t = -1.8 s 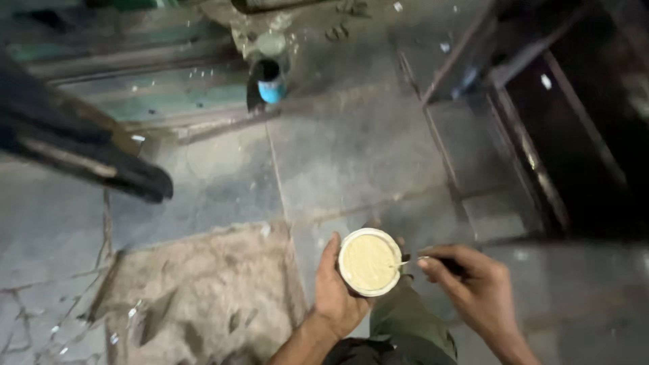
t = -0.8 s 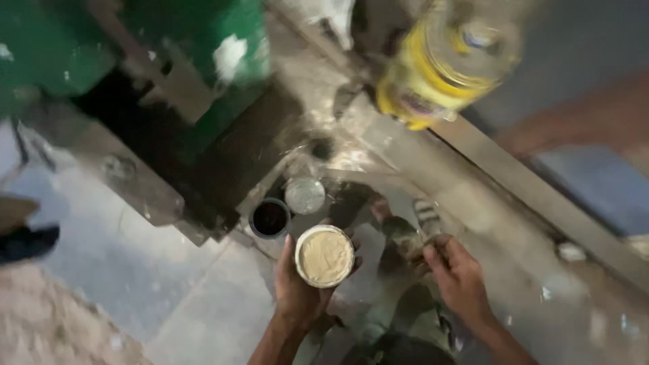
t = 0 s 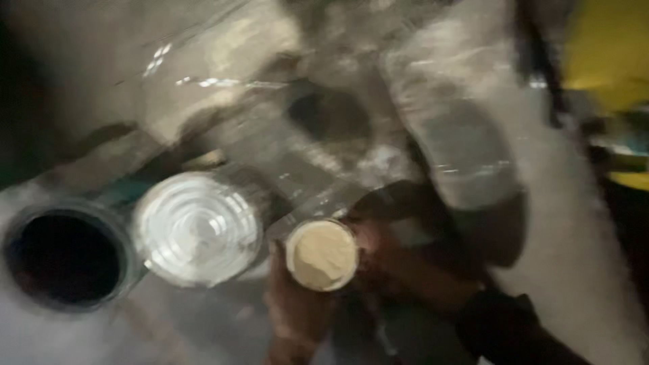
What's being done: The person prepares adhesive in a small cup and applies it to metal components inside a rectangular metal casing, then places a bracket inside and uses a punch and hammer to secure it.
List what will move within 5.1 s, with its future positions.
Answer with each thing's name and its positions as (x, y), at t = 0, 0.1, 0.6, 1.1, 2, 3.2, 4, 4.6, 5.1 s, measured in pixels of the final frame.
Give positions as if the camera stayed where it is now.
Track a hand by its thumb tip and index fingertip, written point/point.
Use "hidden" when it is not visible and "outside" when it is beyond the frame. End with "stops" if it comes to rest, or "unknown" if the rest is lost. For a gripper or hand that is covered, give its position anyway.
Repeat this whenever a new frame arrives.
small white cup of beige paste: (322, 254) (338, 220) (482, 101) (514, 102) (474, 81) (353, 225) (341, 222) (361, 229) (352, 228)
thin stirring stick: hidden hidden hidden hidden hidden (368, 233) (368, 211) (359, 206) (367, 211)
left hand: (302, 253)/(324, 234) (294, 214)/(340, 199) (432, 93)/(477, 77) (469, 88)/(515, 75) (422, 65)/(472, 51) (299, 218)/(356, 193) (291, 217)/(352, 188) (315, 212)/(372, 195) (302, 213)/(364, 195)
right hand: (336, 245)/(334, 229) (351, 230)/(353, 209) outside outside (475, 187)/(475, 183) (394, 250)/(387, 231) (399, 226)/(402, 214) (379, 214)/(374, 204) (401, 222)/(406, 224)

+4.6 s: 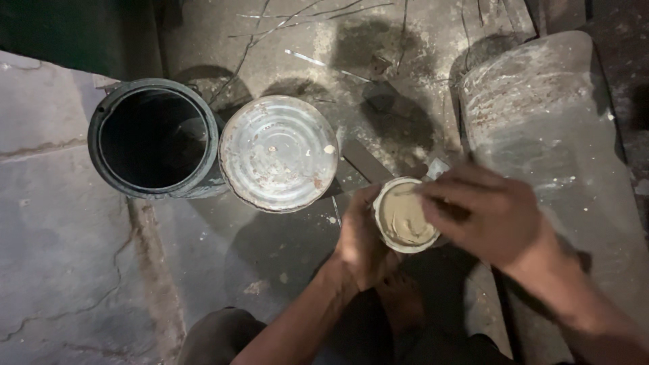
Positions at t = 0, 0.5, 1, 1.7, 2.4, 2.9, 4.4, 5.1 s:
thin stirring stick: (412, 193) (418, 198) (425, 204) (421, 200) hidden hidden hidden hidden
right hand: (429, 204)/(426, 195) (447, 216)/(451, 219) (436, 217)/(445, 213) (437, 233)/(431, 222) (442, 263)/(423, 249) (436, 253)/(431, 243) (442, 203)/(440, 198) (431, 249)/(424, 243)

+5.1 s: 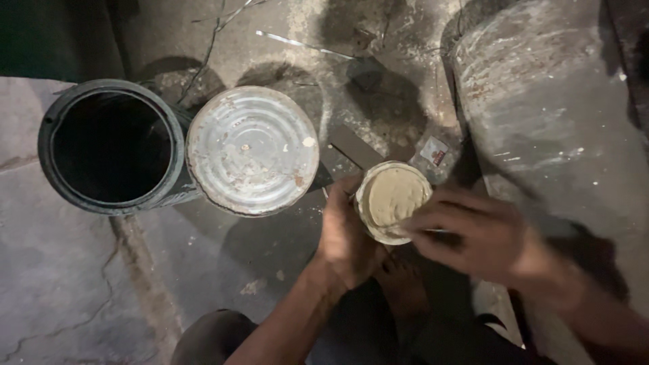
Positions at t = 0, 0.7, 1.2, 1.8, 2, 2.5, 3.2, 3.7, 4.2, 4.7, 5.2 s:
small white cup of beige paste: (396, 203) (401, 210) (401, 214) (405, 215) (408, 216) (409, 218) (402, 206) (388, 200) (338, 191) (294, 258) hidden
thin stirring stick: hidden hidden hidden (447, 200) hidden hidden hidden (431, 223) (375, 221) (447, 231) hidden
left hand: (354, 174)/(407, 174) (368, 180)/(419, 178) (366, 179)/(421, 184) (371, 184)/(424, 183) (374, 184)/(427, 191) (370, 185)/(421, 188) (362, 181)/(408, 173) (343, 178)/(392, 165) (288, 176)/(341, 148) (191, 257)/(270, 168) unknown
right hand: (425, 236)/(417, 231) (440, 265)/(433, 257) (415, 231)/(426, 220) (453, 198)/(458, 195) (457, 191)/(437, 190) (406, 229)/(401, 215) (440, 263)/(443, 253) (458, 243)/(460, 233) (386, 233)/(387, 219) (501, 245)/(483, 226) unknown

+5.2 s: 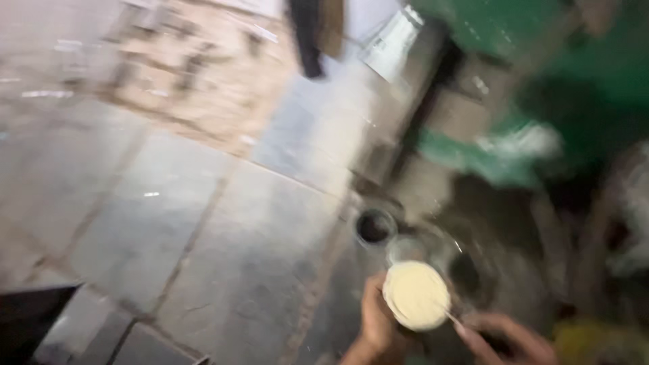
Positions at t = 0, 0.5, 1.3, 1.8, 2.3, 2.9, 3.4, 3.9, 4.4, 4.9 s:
small white cup of beige paste: (417, 295) (283, 235) outside outside outside outside outside outside outside outside
thin stirring stick: (450, 317) (291, 237) outside hidden hidden hidden hidden hidden hidden hidden
left hand: (384, 274)/(421, 267) (255, 227)/(280, 205) (119, 18)/outside outside outside outside outside outside outside outside
right hand: (458, 323)/(467, 315) (342, 240)/(349, 222) (126, 22)/outside outside outside outside outside outside outside outside

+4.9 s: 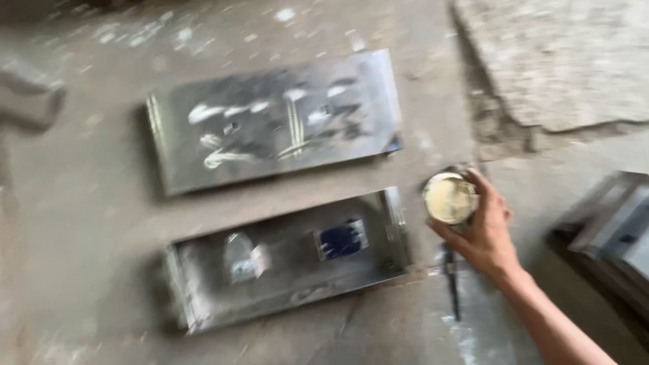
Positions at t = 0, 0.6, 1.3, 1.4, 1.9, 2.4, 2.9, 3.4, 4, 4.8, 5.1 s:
small white cup of beige paste: (451, 198) (425, 205) (431, 218) stops
left hand: (367, 348)/(346, 331) outside (290, 280)/(282, 253) (299, 255)/(290, 227) (301, 249)/(302, 223) (302, 246)/(303, 222) (303, 245)/(304, 223) (302, 245)/(304, 222) (301, 247)/(304, 224) (300, 246)/(304, 217) (287, 266)/(283, 232)
right hand: (433, 228)/(473, 176) (411, 227)/(446, 183) outside/(375, 342) outside/(370, 346) outside/(373, 351) outside/(373, 354) outside/(373, 347) stops

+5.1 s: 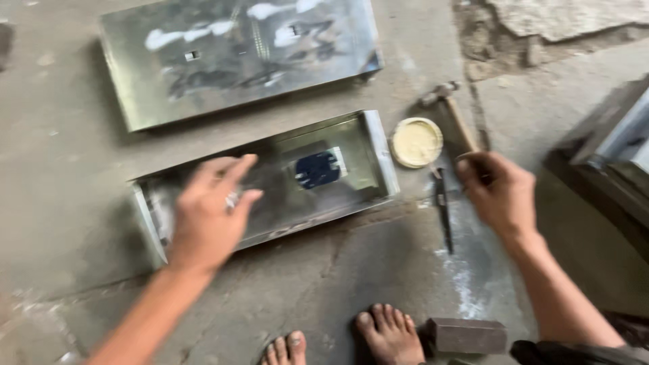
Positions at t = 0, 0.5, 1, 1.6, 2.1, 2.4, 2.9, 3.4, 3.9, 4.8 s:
thin stirring stick: (432, 168) (430, 163) (444, 166) (429, 176) (418, 184) (416, 185) (431, 152) (426, 151) (424, 157) (468, 144)
left hand: (259, 196)/(251, 159) (275, 140)/(265, 98) (311, 140)/(298, 113) (305, 134)/(296, 112) (327, 165)/(300, 102) (332, 172)/(301, 115) (334, 168)/(305, 121) (333, 173)/(307, 126) (333, 176)/(309, 129) (331, 171)/(308, 128)
right hand: (371, 334)/(365, 314) (368, 341)/(360, 317) (374, 352)/(362, 331) (371, 359)/(361, 339) (376, 361)/(364, 339) (375, 364)/(365, 344) outside/(364, 346) outside/(369, 349) (429, 164)/(430, 158) (465, 143)/(463, 141)

